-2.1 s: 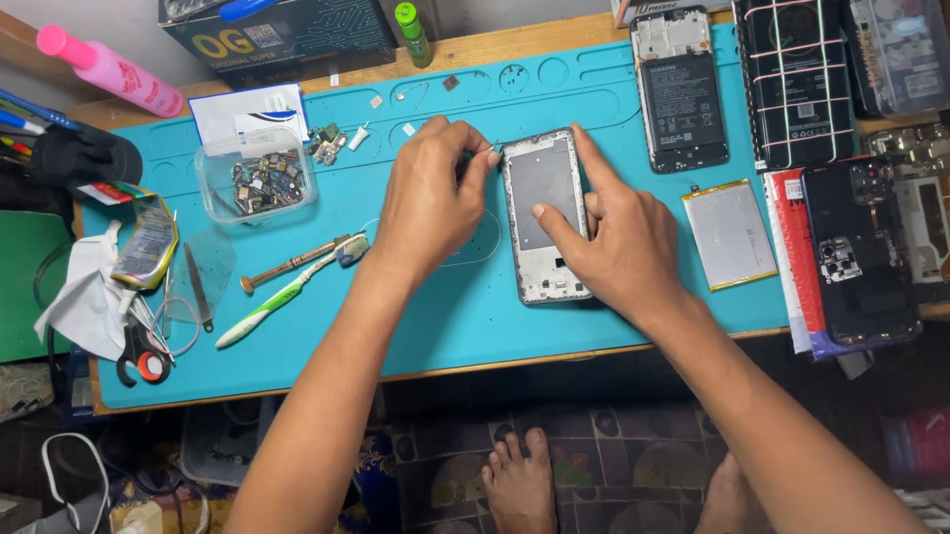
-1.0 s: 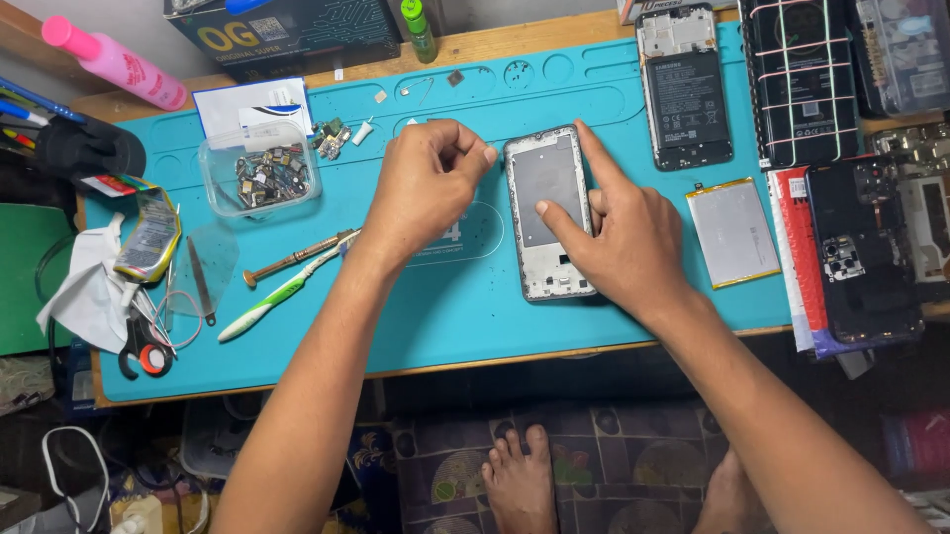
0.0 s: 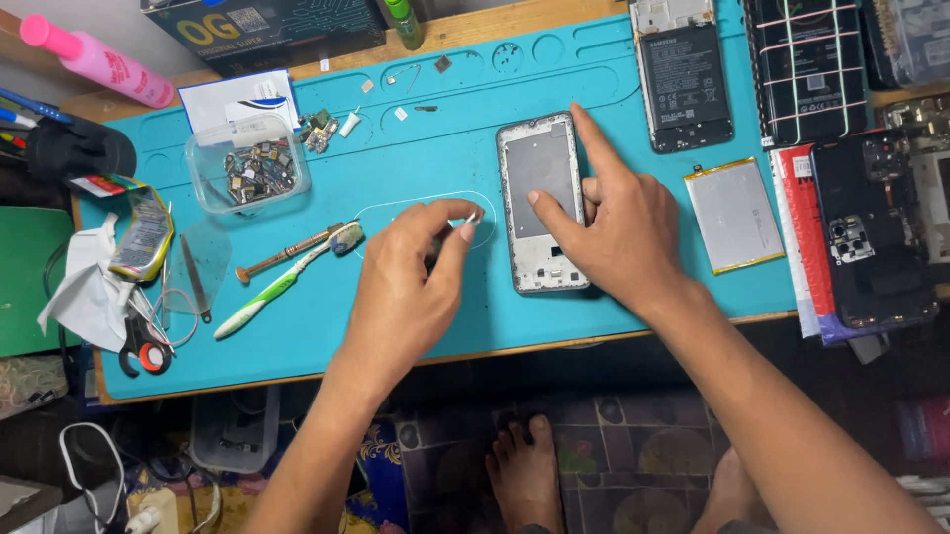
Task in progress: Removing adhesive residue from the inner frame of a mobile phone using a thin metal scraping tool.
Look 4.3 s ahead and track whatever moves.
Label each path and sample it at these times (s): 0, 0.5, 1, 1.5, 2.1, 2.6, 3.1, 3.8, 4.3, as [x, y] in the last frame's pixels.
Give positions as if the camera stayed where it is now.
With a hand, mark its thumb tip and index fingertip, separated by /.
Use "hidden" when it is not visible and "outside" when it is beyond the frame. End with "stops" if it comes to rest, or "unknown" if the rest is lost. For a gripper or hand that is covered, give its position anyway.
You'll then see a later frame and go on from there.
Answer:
thin metal scraping tool: [451, 233] [471, 307] [480, 306] [479, 298] [475, 295] [475, 272] stops
left hand: [464, 226]/[481, 218] [494, 296]/[485, 312] [502, 296]/[492, 308] [497, 287]/[489, 297] [496, 284]/[491, 303] [492, 260]/[484, 281] [493, 265]/[486, 279] stops

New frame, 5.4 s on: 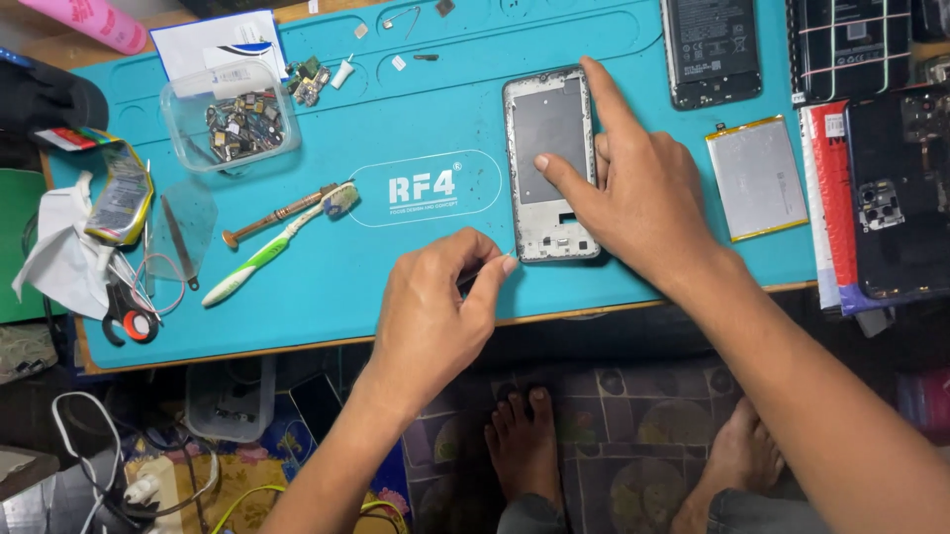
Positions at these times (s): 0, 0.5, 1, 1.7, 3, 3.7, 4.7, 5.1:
thin metal scraping tool: [484, 268] [489, 271] [490, 272] [487, 272] hidden [586, 311] [480, 251] [479, 252]
left hand: [508, 258]/[495, 281] [511, 263]/[495, 285] [510, 260]/[496, 284] [510, 260]/[497, 282] [544, 420]/[543, 402] [604, 311]/[607, 304] [497, 246]/[486, 262] [496, 246]/[485, 262]
right hand: [544, 162]/[586, 59] [545, 162]/[590, 58] [547, 162]/[593, 59] [548, 160]/[598, 57] [561, 159]/[612, 54] [553, 165]/[597, 59] [553, 150]/[607, 52] [554, 149]/[606, 54]

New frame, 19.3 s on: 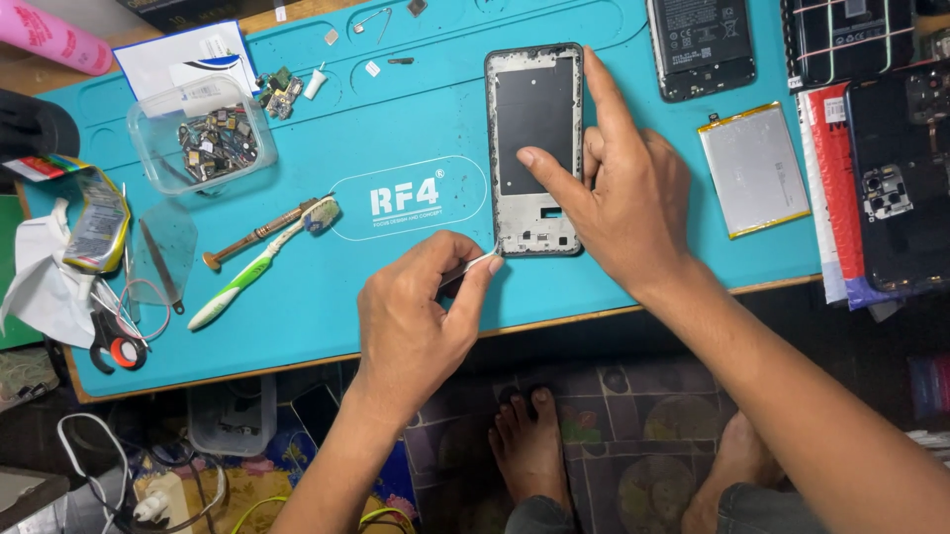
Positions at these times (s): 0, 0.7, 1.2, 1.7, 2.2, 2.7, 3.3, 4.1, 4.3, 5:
thin metal scraping tool: [471, 266] [472, 267] [466, 258] [470, 259] [472, 256] [471, 256] [471, 255] [465, 253] [464, 254] [462, 245]
left hand: [491, 258]/[474, 277] [495, 260]/[477, 273] [490, 252]/[469, 267] [491, 255]/[472, 267] [490, 251]/[471, 267] [493, 249]/[477, 264] [493, 246]/[475, 266] [478, 253]/[473, 259] [481, 255]/[473, 262] [477, 244]/[471, 252]

